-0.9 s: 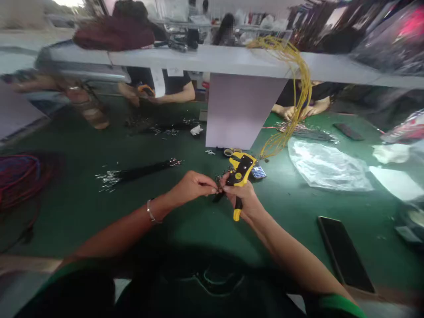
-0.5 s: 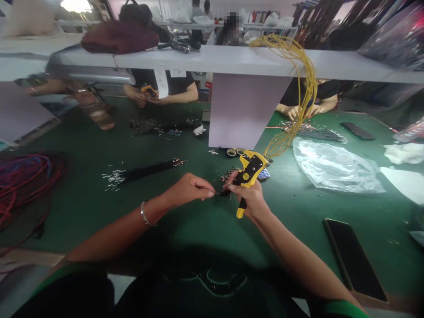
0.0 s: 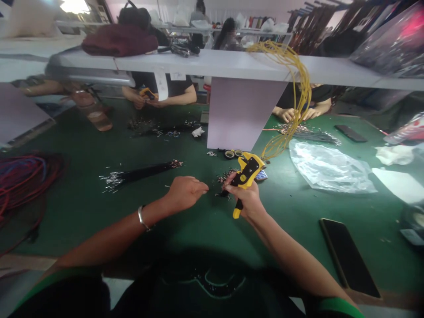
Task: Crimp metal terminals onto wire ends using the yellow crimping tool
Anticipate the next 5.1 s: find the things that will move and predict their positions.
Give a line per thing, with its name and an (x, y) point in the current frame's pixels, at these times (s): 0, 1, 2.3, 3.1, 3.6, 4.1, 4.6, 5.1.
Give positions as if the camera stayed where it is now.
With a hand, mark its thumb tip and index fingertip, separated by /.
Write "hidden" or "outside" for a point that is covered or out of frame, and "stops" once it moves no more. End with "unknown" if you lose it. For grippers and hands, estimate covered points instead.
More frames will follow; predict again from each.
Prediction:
yellow and black wire tool: (246, 176) (249, 175) (233, 202) (229, 199) (227, 203) (227, 202) stops
short black wire with metal terminal: (209, 189) (220, 185) hidden hidden (205, 183) stops
left hand: (205, 189)/(209, 193) (215, 188)/(219, 190) unknown
right hand: (229, 188)/(233, 180) (227, 187)/(232, 179) (220, 223)/(218, 204) (216, 220)/(216, 207) (216, 220)/(215, 207) (220, 224)/(214, 206) (220, 221)/(214, 208) (216, 217)/(215, 211)

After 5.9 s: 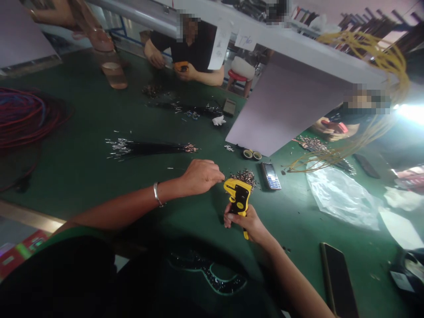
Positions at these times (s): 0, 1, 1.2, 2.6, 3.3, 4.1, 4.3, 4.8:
yellow and black wire tool: (241, 201) (256, 202) (253, 203) (248, 200) (251, 204) (246, 200) (252, 202) (259, 196)
short black wire with metal terminal: (224, 179) (220, 169) (222, 165) (219, 155) (229, 180) (223, 178) (226, 178) (222, 174)
left hand: (222, 177)/(222, 182) (230, 174)/(232, 184) (225, 164)/(233, 167) (222, 157)/(229, 156) (231, 185)/(233, 185) (225, 182)/(227, 184) (225, 180)/(226, 181) (225, 177)/(228, 181)
right hand: (228, 215)/(228, 213) (240, 213)/(241, 214) (238, 215)/(239, 216) (236, 216)/(236, 216) (236, 217)/(238, 218) (234, 216)/(237, 218) (241, 217)/(242, 218) (246, 213)/(241, 202)

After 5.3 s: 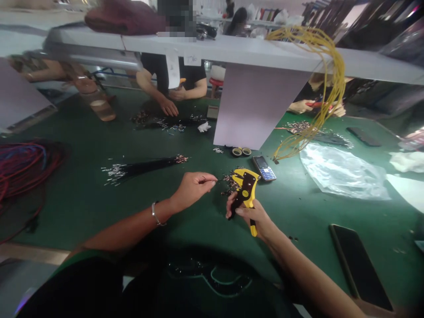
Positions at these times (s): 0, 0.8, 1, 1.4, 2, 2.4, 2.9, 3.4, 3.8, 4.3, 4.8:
yellow and black wire tool: (246, 191) (254, 175) (255, 174) (253, 176) (240, 183) (234, 187) (227, 188) (241, 182) (240, 181) (235, 183) (230, 184)
short black wire with metal terminal: (213, 180) (210, 183) (210, 183) (205, 175) (202, 162) (206, 162) (191, 163) (203, 165) (207, 164) (213, 172) (210, 169)
left hand: (214, 182)/(217, 182) (218, 191)/(220, 191) (217, 192)/(218, 193) (213, 181)/(214, 180) (215, 170)/(214, 172) (214, 170)/(213, 170) (208, 166)/(209, 167) (214, 175)/(215, 177) (215, 178)/(216, 181) (219, 185)/(225, 185) (224, 189)/(229, 185)
right hand: (237, 212)/(232, 199) (237, 196)/(235, 181) (238, 196)/(236, 183) (237, 198)/(235, 184) (227, 205)/(224, 191) (222, 209)/(220, 194) (219, 217)/(216, 195) (232, 208)/(228, 186) (232, 209)/(227, 187) (230, 206)/(226, 192) (233, 203)/(233, 182)

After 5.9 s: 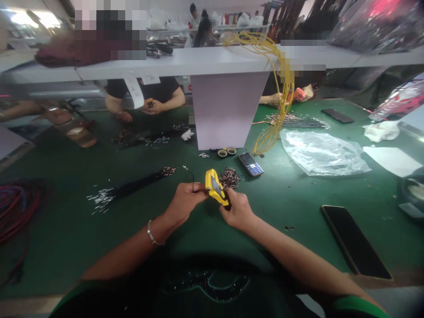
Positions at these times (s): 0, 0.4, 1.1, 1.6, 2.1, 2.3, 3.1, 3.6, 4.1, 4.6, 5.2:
short black wire with metal terminal: (193, 180) (194, 180) (187, 178) (180, 171) (177, 173) (178, 173) (179, 172) (178, 174) (178, 174) (180, 169) (182, 168)
left hand: (211, 195)/(213, 195) (211, 195)/(212, 196) (208, 189)/(209, 186) (197, 179)/(198, 177) (196, 183)/(197, 179) (196, 183)/(198, 180) (197, 184)/(197, 181) (197, 185)/(197, 183) (197, 186)/(198, 183) (194, 178)/(195, 177) (180, 164)/(184, 163)
right hand: (224, 204)/(221, 198) (223, 203)/(223, 200) (221, 201)/(221, 197) (222, 209)/(215, 194) (224, 224)/(209, 206) (226, 224)/(209, 206) (225, 226)/(209, 209) (224, 226)/(211, 211) (221, 227)/(215, 215) (221, 223)/(219, 214) (223, 221)/(220, 211)

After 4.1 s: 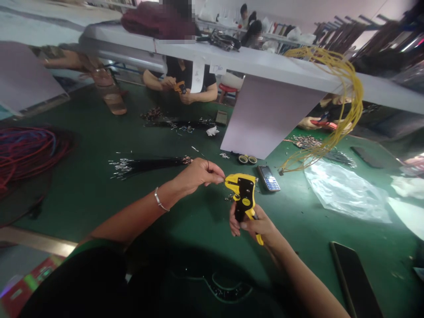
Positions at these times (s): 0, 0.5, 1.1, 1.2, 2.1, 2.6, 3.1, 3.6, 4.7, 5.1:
yellow and black wire tool: (246, 198) (246, 196) (246, 194) (246, 195) (246, 211) (242, 218) (241, 214) (240, 209) (228, 224) (228, 222)
short black wire with metal terminal: (208, 164) (210, 160) (212, 159) (212, 155) (213, 180) (199, 193) (206, 189) (205, 193) (206, 195) (206, 196)
left hand: (223, 181)/(225, 178) (222, 172)/(222, 171) (212, 155)/(213, 155) (212, 154)/(215, 152) (221, 186)/(219, 191) (217, 202)/(212, 203) (217, 196)/(216, 199) (217, 199)/(220, 201) (222, 208)/(221, 204) (222, 207)/(221, 204)
right hand: (240, 227)/(234, 214) (238, 223)/(237, 214) (238, 222)/(237, 212) (239, 224)/(237, 213) (253, 243)/(246, 231) (250, 249)/(242, 238) (241, 245)/(237, 235) (245, 244)/(239, 233) (237, 247)/(240, 238) (236, 245)/(240, 236)

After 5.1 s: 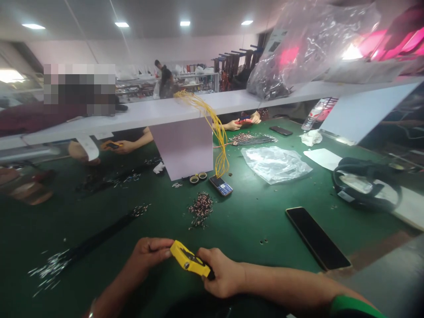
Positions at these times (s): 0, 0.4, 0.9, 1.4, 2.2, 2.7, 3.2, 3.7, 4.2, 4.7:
yellow and black wire tool: (191, 261) (192, 260) (192, 268) (192, 259) (196, 274) (199, 272) (195, 277) (194, 275) (201, 247) (197, 258)
short black wire with metal terminal: (154, 250) (151, 252) (143, 267) (145, 260) (150, 289) (154, 284) (147, 297) (147, 298) (129, 282) (122, 274)
left hand: (173, 252)/(176, 246) (172, 252)/(175, 248) (166, 267)/(170, 268) (166, 258)/(169, 259) (163, 287)/(168, 283) (165, 282)/(169, 280) (161, 292)/(166, 291) (156, 294)/(160, 294) (155, 271)/(155, 275) (146, 268)/(146, 270)
right hand: (207, 281)/(205, 269) (207, 285)/(204, 275) (207, 313)/(200, 300) (206, 298)/(198, 289) (219, 314)/(201, 312) (220, 312)/(202, 310) (222, 315)/(200, 314) (222, 311)/(204, 302) (214, 290)/(200, 272) (207, 272)/(201, 251)

